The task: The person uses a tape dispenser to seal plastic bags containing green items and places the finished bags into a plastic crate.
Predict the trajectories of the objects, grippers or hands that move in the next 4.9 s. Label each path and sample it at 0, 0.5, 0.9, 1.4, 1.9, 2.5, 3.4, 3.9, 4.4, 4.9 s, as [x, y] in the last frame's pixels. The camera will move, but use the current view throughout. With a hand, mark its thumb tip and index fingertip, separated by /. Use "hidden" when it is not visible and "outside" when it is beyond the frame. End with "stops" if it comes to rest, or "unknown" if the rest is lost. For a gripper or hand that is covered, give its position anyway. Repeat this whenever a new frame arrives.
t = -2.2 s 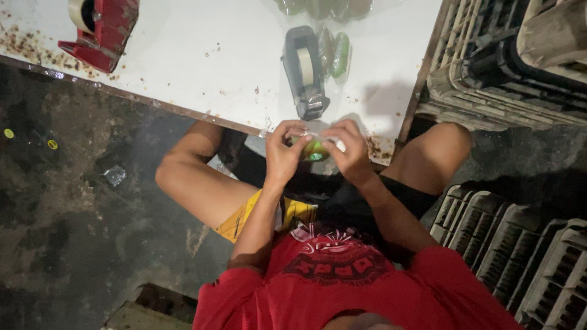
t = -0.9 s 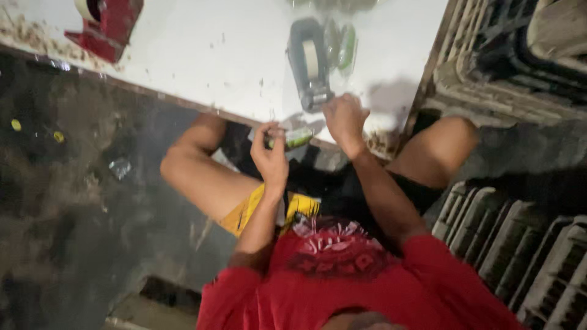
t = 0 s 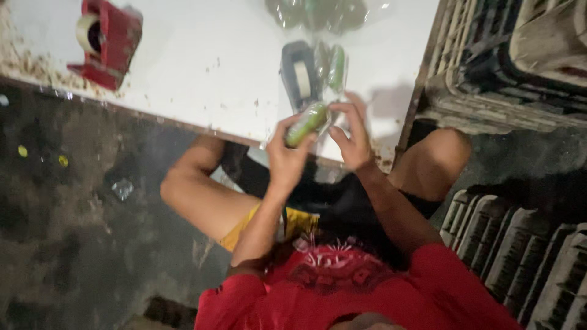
clear bag of green fruit: [306, 125] [344, 67] [342, 75] stops
clear bag of green fruit: hidden outside [326, 117] [323, 160] [309, 170] [310, 177] [301, 160] [299, 160] [271, 168] [272, 168]
left hand: [321, 141]/[313, 120] outside [302, 55]/[319, 59] [313, 146]/[315, 142] [299, 149]/[306, 142] [309, 157]/[308, 148] [301, 155]/[294, 144] [290, 157]/[287, 146] [254, 163]/[254, 157] [257, 163]/[256, 157]
right hand: [329, 127]/[337, 109] [348, 64]/[355, 44] [335, 100]/[325, 89] [340, 135]/[341, 142] [319, 163]/[317, 155] [319, 157]/[326, 149] [313, 154]/[311, 149] [319, 143]/[322, 143] [305, 132]/[314, 134] [309, 130]/[314, 130]

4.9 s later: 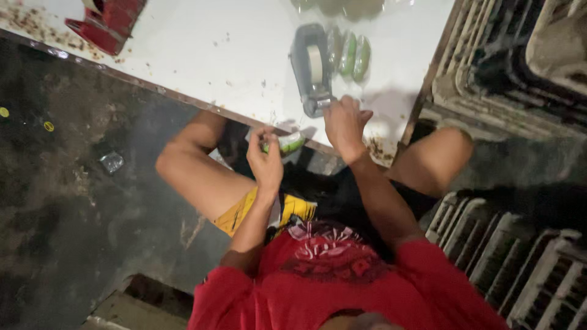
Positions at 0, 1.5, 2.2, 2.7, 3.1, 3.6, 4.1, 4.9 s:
clear bag of green fruit: [286, 144] [307, 143] [385, 54] [384, 59] stops
clear bag of green fruit: hidden hidden outside [353, 86] [346, 133] [332, 152] [322, 143] [326, 136]
left hand: [272, 136]/[271, 130] [303, 143]/[295, 116] outside [355, 106]/[358, 69] [314, 131]/[325, 101] [325, 127]/[336, 131] [313, 119]/[308, 123] [320, 127]/[311, 110]
right hand: [326, 111]/[331, 111] [312, 146]/[311, 131] [388, 51]/[394, 37] [372, 69]/[369, 75] [381, 94]/[378, 106] [344, 113]/[343, 129] [333, 126]/[329, 126] [336, 123]/[331, 121]

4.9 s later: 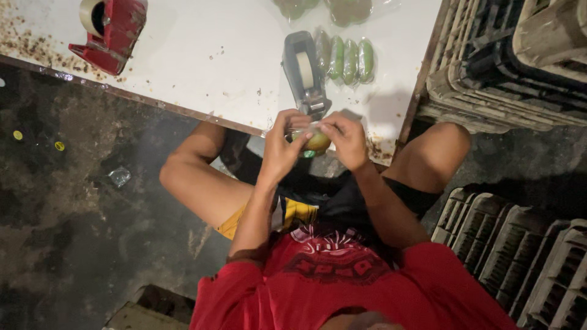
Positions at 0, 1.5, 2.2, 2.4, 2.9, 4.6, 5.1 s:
clear bag of green fruit: [350, 61] [350, 61] [350, 61] [350, 61] [353, 49] hidden hidden
clear bag of green fruit: [314, 142] [293, 148] [303, 142] [337, 99] [375, 53] hidden hidden
clear bag of olive-green fruit: [324, 52] [324, 52] [324, 52] [324, 52] [333, 40] hidden hidden
clear bag of green fruit: [337, 58] [337, 58] [337, 58] [337, 58] [341, 46] hidden hidden
left hand: [307, 134]/[296, 119] [279, 138]/[274, 132] [301, 146]/[291, 124] [332, 125]/[324, 102] [328, 70]/[341, 13] outside outside
right hand: [323, 128]/[319, 126] [325, 121]/[333, 124] [309, 143]/[312, 127] [348, 105]/[356, 80] [357, 71]/[372, 21] outside unknown

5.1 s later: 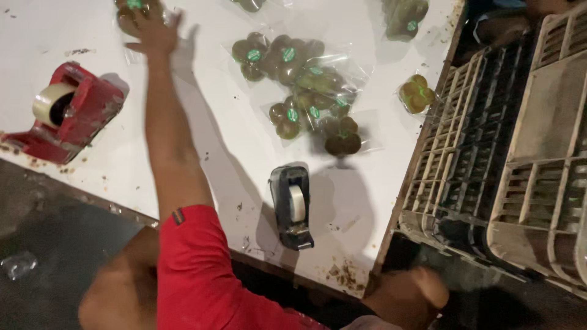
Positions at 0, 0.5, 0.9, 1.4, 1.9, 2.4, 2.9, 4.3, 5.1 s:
bag of green fruit with sticker: [138, 13] [279, 52] [253, 78] outside [339, 322] [328, 322] [324, 313] [312, 280] [305, 298]
left hand: [187, 12]/outside [283, 44]/[268, 48] [257, 73]/[250, 63] [309, 307]/[318, 288] [325, 286]/[325, 266] [311, 278]/[324, 275] [310, 263]/[310, 252] [297, 256]/[297, 252] [294, 282]/[292, 273]

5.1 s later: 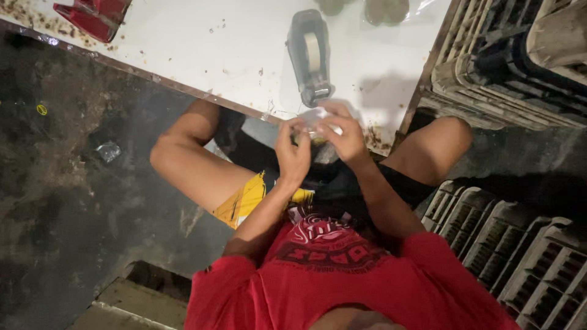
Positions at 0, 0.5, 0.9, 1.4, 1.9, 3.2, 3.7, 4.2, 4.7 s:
bag of green fruit with sticker: [310, 134] [317, 127] [359, 29] [341, 39] stops
bag of green fruit with sticker: [332, 5] [332, 5] outside outside [329, 117] [325, 112] [321, 108] [297, 118] [287, 114]
left hand: [301, 130]/[299, 122] [323, 131]/[318, 110] outside outside [320, 90]/[330, 92] [319, 96]/[312, 81] [313, 96]/[308, 90] [284, 112]/[279, 103] [270, 109]/[268, 103]
right hand: [318, 132]/[316, 125] [332, 120]/[338, 101] [358, 38]/[369, 16] [366, 29]/[375, 9] [349, 77]/[343, 91] [332, 94]/[329, 87] [331, 98]/[330, 93] [333, 75]/[336, 76] [322, 96]/[329, 98]

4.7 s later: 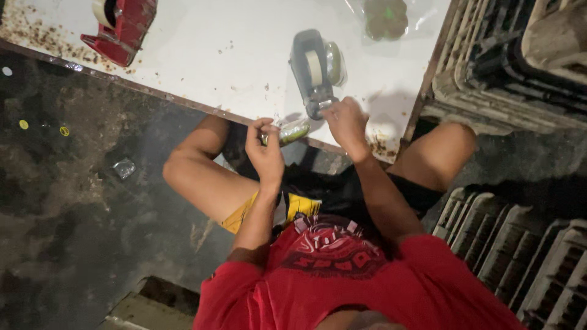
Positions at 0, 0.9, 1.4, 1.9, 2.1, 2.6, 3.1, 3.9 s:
bag of green fruit with sticker: [287, 133] [289, 127] [300, 128] [358, 43] [346, 55] stops
bag of green fruit with sticker: [386, 18] [386, 18] [386, 18] [386, 18] [397, 9] [350, 97] [336, 149] [327, 149]
left hand: [272, 128]/[270, 123] [274, 123]/[272, 118] [294, 124]/[290, 117] [319, 58]/[315, 50] [303, 69]/[302, 64] [361, 111]/[349, 75] [330, 128]/[337, 131] [318, 115]/[321, 111]
right hand: [323, 113]/[330, 114] [317, 130]/[320, 126] [311, 138]/[311, 119] [349, 44]/[371, 17] [396, 28]/[419, 15] [358, 79]/[357, 77] [360, 113]/[359, 128] [338, 124]/[337, 122]

